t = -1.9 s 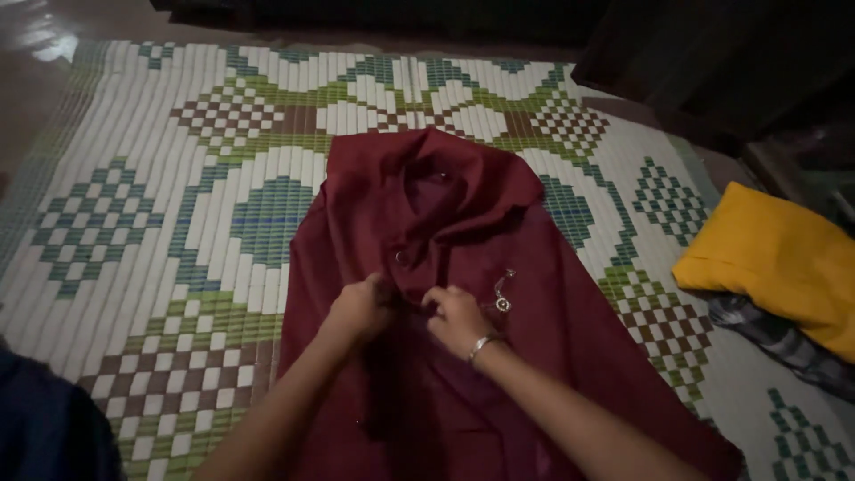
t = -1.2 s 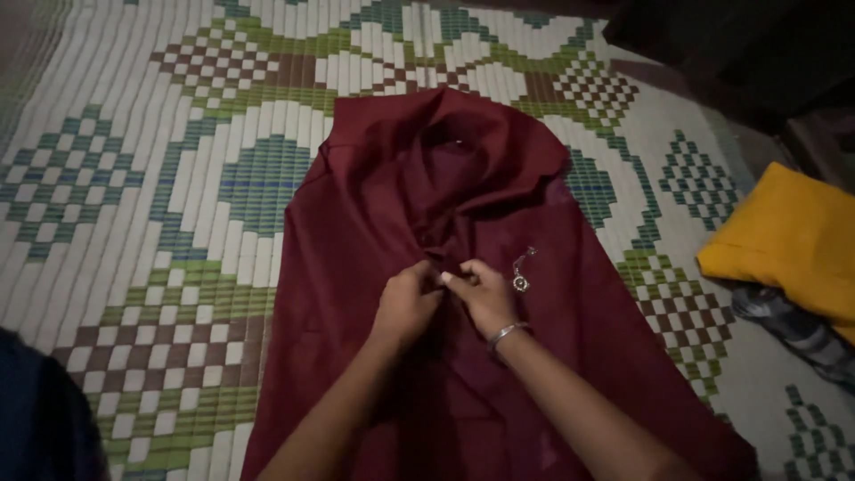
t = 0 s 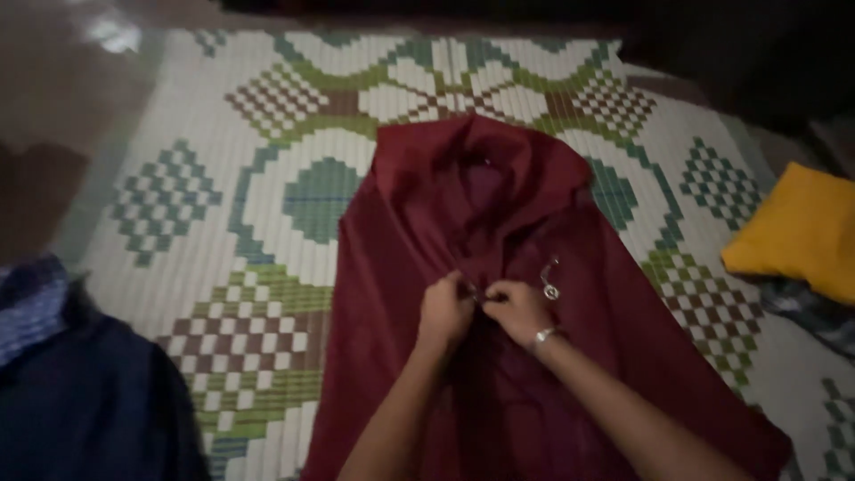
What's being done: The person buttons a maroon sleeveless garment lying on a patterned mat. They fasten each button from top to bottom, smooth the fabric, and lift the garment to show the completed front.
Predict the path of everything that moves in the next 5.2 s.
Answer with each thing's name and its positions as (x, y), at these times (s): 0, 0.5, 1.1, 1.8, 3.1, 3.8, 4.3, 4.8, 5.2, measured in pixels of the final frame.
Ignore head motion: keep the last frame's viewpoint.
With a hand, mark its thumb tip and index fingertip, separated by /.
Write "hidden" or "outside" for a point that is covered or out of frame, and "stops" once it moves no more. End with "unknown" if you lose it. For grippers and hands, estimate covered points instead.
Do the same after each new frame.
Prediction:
maroon sleeveless vest: (481, 331) (478, 319) (483, 329) (498, 330) (471, 321) (482, 336) (482, 334) (484, 346) (485, 356)
left hand: (473, 296)/(466, 287) (471, 292)/(467, 284) (469, 296)/(465, 289) (481, 319)/(483, 291) (450, 313)/(460, 287) (470, 308)/(458, 300) (466, 326)/(478, 295) (483, 325)/(477, 307) (474, 341)/(485, 310)
right hand: (487, 306)/(487, 292) (490, 284)/(489, 275) (475, 292)/(481, 299) (486, 284)/(488, 289) (479, 285)/(476, 296) (493, 292)/(493, 305) (489, 295)/(491, 304) (491, 300)/(488, 308) (488, 308)/(491, 320)

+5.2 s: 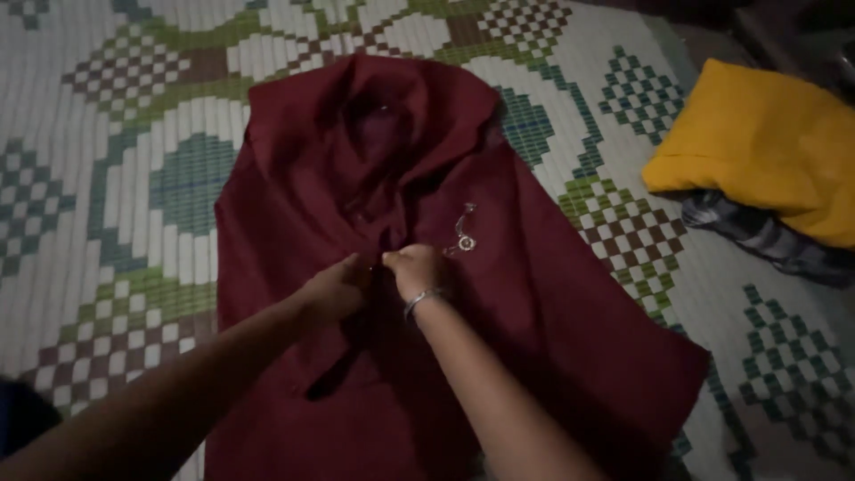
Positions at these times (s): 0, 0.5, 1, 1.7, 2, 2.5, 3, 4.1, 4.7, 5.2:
maroon sleeveless vest: (382, 307) (388, 298) (371, 311) (379, 300) (378, 296) (373, 293) stops
left hand: (360, 295)/(376, 257) (368, 284)/(377, 262) (345, 278)/(359, 268) (352, 273)/(364, 259) (355, 267)/(352, 246) (362, 258)/(348, 251) (358, 256)/(347, 241) (355, 267)/(350, 244) (357, 269)/(348, 247) (351, 271)/(345, 249)
right hand: (386, 253)/(391, 266) (394, 255)/(386, 266) (384, 277)/(373, 270) (384, 265)/(379, 258) (374, 259)/(375, 256) (380, 269)/(376, 261) (369, 259)/(374, 255) (368, 263)/(369, 261) (364, 264)/(369, 263) (362, 255)/(383, 258)

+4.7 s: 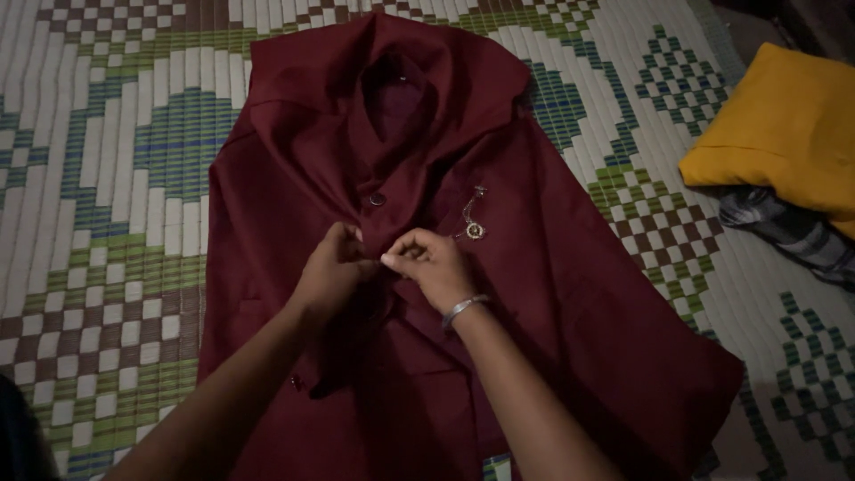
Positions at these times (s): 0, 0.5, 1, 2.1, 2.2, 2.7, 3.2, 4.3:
maroon sleeveless vest: (387, 291) (385, 292) (391, 299) (391, 300) (389, 300) (389, 295) (395, 294) (405, 274)
left hand: (375, 263)/(366, 239) (368, 265)/(362, 241) (375, 270)/(366, 243) (383, 263)/(367, 249) (382, 262)/(367, 246) (370, 257)/(370, 243) (386, 281)/(369, 234) (387, 274)/(357, 214)
right hand: (383, 258)/(388, 257) (382, 249)/(404, 253) (400, 245)/(406, 258) (405, 264)/(405, 262) (405, 265)/(406, 263) (401, 264)/(404, 261) (411, 261)/(417, 241) (421, 215)/(414, 176)

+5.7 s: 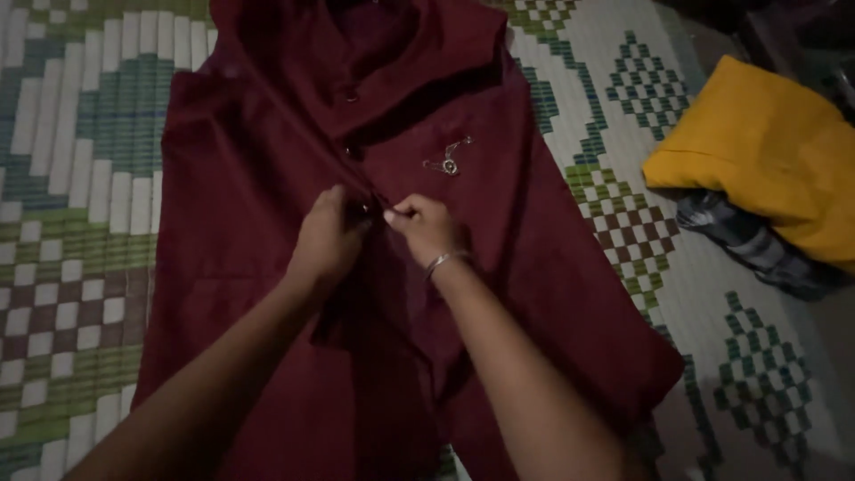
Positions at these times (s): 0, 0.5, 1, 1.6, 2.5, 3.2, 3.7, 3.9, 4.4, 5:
maroon sleeveless vest: (381, 238) (378, 248) (377, 239) (375, 246) (371, 244) (369, 243) (364, 251) stops
left hand: (363, 220)/(352, 206) (362, 230)/(365, 217) (360, 237)/(367, 225) (369, 229)/(372, 189) (345, 213)/(343, 200) (348, 237)/(358, 223) (350, 228)/(351, 222) (346, 227)/(352, 230) (351, 231)/(350, 233) (353, 233)/(344, 231)
right hand: (387, 216)/(393, 214) (383, 201)/(393, 222) (379, 228)/(376, 219) (381, 237)/(375, 231) (400, 240)/(376, 215) (386, 222)/(378, 233) (367, 242)/(371, 232) (366, 243)/(371, 235) (367, 246)/(371, 238) (364, 229)/(371, 228)

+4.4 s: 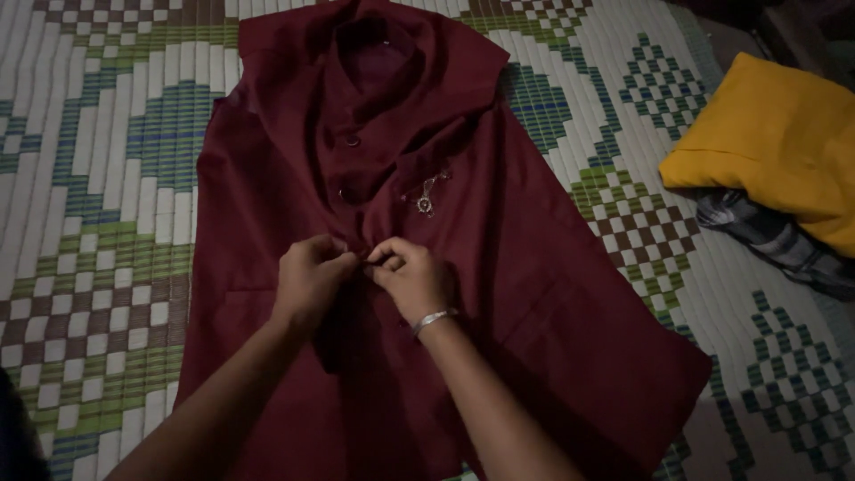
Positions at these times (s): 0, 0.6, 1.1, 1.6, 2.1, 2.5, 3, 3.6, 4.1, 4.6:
maroon sleeveless vest: (363, 275) (363, 276) (360, 275) (364, 279) (356, 282) (356, 284) (357, 280) (365, 229) stops
left hand: (350, 258)/(349, 259) (352, 260)/(343, 258) (350, 259)/(340, 255) (353, 265)/(339, 253) (349, 268)/(331, 247) (332, 268)/(330, 248) (346, 266)/(330, 255) (328, 227)/(340, 150) (347, 251)/(335, 201) (353, 251)/(347, 230)
right hand: (367, 271)/(371, 262) (363, 255)/(370, 254) (361, 261)/(369, 262) (363, 260)/(365, 258) (356, 267)/(362, 264) (349, 260)/(374, 258) (369, 242)/(377, 254) (358, 273)/(385, 221) (364, 258)/(384, 214) (384, 260)/(384, 245)

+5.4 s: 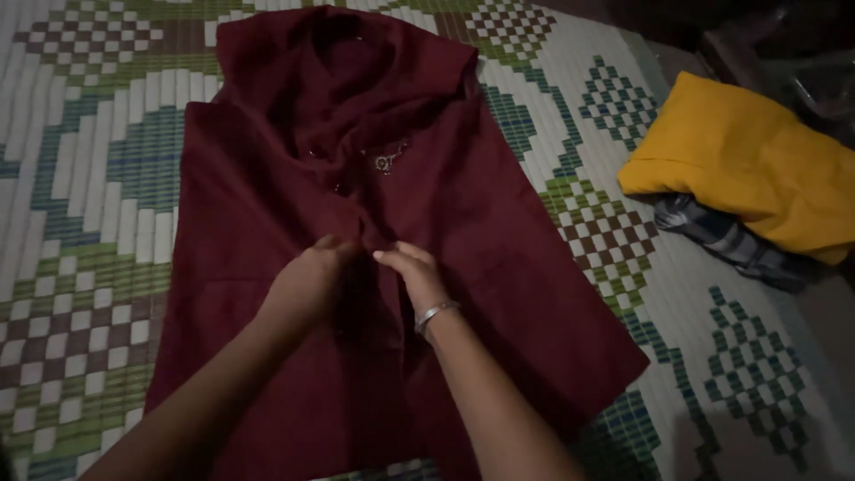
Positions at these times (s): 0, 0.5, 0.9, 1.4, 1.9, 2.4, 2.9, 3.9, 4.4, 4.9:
left hand: (350, 265)/(358, 250) (347, 253)/(348, 245) (351, 253)/(365, 245) (349, 279)/(355, 269) (346, 274)/(350, 267) (339, 255)/(345, 271) (347, 268)/(340, 267) (340, 273)/(330, 261) (333, 273)/(321, 262) (343, 274)/(325, 244)
right hand: (377, 252)/(379, 260) (376, 262)/(372, 254) (381, 262)/(377, 268) (379, 263)/(372, 269) (372, 262)/(368, 263) (361, 280)/(363, 274) (361, 280)/(361, 274) (354, 274)/(365, 279) (349, 271)/(353, 272) (356, 273)/(360, 277)

